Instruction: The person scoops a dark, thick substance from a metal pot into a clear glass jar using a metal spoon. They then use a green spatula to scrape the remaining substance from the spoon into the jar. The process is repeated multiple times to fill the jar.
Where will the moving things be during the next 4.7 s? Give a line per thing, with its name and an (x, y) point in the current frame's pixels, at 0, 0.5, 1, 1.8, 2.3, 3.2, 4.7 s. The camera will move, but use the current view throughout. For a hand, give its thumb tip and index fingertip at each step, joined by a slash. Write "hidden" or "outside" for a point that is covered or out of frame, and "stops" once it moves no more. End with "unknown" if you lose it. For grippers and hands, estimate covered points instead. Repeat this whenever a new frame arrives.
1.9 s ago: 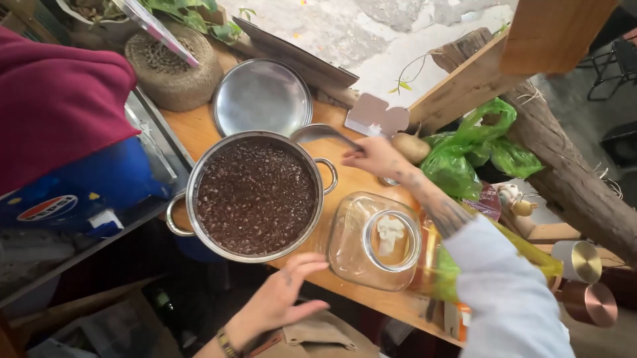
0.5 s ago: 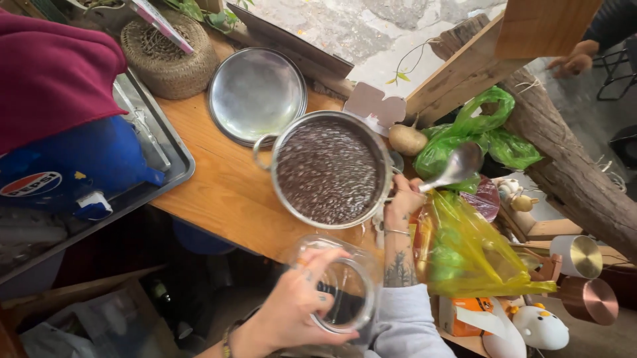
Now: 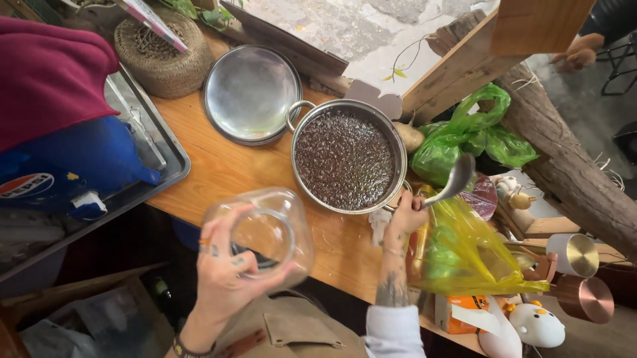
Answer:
clear glass jar: (259, 239) (247, 186) (251, 172) (220, 168) (231, 168) (235, 162) (245, 157)
large metal spoon: (450, 185) (378, 152) (344, 141) (350, 159) (325, 148) (358, 168) (353, 189)
left hand: (293, 259)/(254, 274) (280, 196)/(240, 213) (278, 183)/(241, 198) (246, 187)/(200, 194) (258, 185)/(214, 192) (257, 179)/(215, 183) (271, 174)/(229, 183)
right hand: (408, 195)/(410, 209) (393, 182)/(394, 168) (361, 163)/(355, 149) (376, 170)/(367, 162) (342, 164)/(333, 153) (380, 197)/(378, 196) (366, 190)/(361, 206)

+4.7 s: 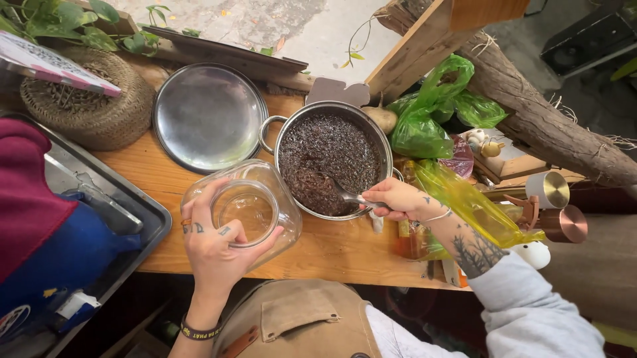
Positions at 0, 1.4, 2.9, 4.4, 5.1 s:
large metal spoon: (350, 197) (367, 200) (321, 189) (360, 152) (341, 169)
right hand: (363, 195)/(363, 212) (397, 219)/(400, 207) (343, 207)/(333, 195) (390, 171)/(386, 162) (358, 174)/(378, 183)

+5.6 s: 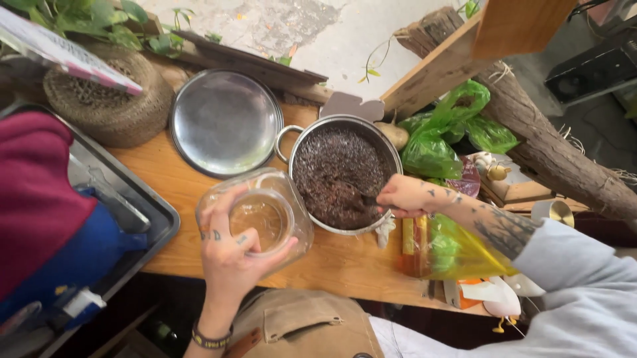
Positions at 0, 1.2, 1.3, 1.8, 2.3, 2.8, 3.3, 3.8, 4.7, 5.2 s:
clear glass jar: (257, 220) (259, 226) (259, 228) (260, 227) (259, 230) (254, 233) stops
large metal spoon: (366, 201) (364, 200) (370, 196) (414, 164) (467, 139) (379, 195) (330, 209) (325, 213) (307, 210) (302, 207)
left hand: (294, 231)/(249, 256) (303, 249)/(237, 215) (298, 254)/(219, 211) (293, 250)/(231, 205) (289, 248)/(230, 207) (285, 261)/(184, 210) (285, 265)/(184, 211) (283, 266)/(185, 211) (282, 267)/(183, 215) (280, 262)/(192, 223)
right hand: (378, 202)/(384, 216) (381, 210)/(370, 217) (390, 207)/(378, 215) (441, 185)/(423, 187) (499, 164)/(476, 172) (422, 211)/(403, 236) (365, 233)/(342, 241) (351, 240)/(328, 247) (330, 235)/(309, 239) (325, 232)/(304, 237)

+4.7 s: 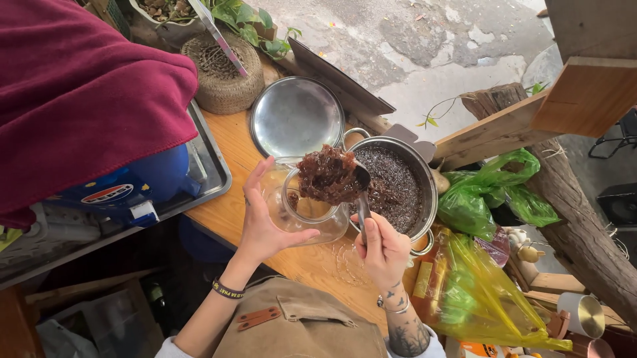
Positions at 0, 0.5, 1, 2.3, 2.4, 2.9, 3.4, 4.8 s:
left hand: (319, 237)/(262, 162) (319, 233)/(266, 171) (319, 233)/(266, 175) (319, 232)/(266, 179) stops

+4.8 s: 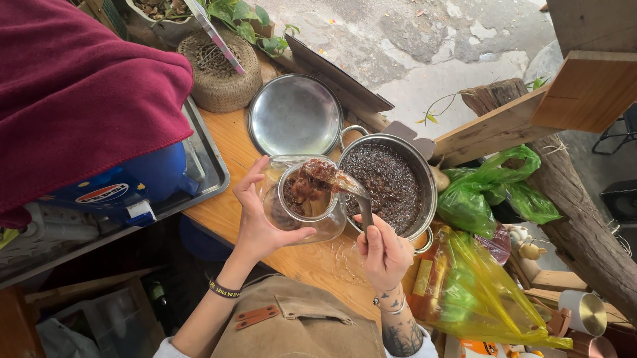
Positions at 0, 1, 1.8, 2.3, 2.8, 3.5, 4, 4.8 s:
large metal spoon: (355, 191) (409, 187) (381, 198) (376, 200) (394, 200) (395, 207) (384, 212) (392, 215)
left hand: (318, 233)/(263, 181) (318, 236)/(271, 164) (326, 227)/(278, 164) (326, 227)/(279, 166) (327, 226)/(278, 167) (328, 223)/(278, 167) (327, 223)/(280, 168) (328, 227)/(282, 171)
right hand: (376, 226)/(359, 218) (424, 228)/(425, 212) (415, 225)/(402, 210) (398, 214)/(400, 219) (418, 209)/(418, 221) (423, 218)/(424, 223) (401, 224)/(403, 225) (405, 216)/(404, 224)

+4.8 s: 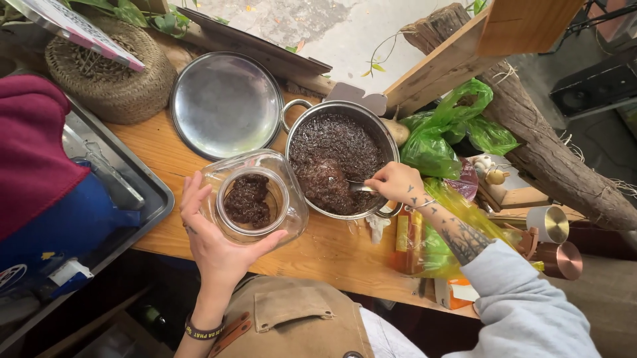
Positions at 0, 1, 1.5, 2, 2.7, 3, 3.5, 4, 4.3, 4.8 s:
large metal spoon: (356, 185) (376, 174) (423, 137) (489, 86) (486, 94) (368, 155) (314, 191) (313, 189) stops
left hand: (284, 230)/(210, 188) (286, 235)/(213, 191) (286, 236)/(210, 190) (283, 235)/(209, 194) (282, 232)/(204, 194) (281, 235)/(194, 194) stops
right hand: (368, 183)/(370, 190) (394, 176)/(392, 186) (448, 148)/(443, 159) (516, 91)/(507, 119) (517, 93)/(505, 123) (396, 161)/(385, 176) (342, 198)/(331, 207) (341, 193)/(331, 202) stops

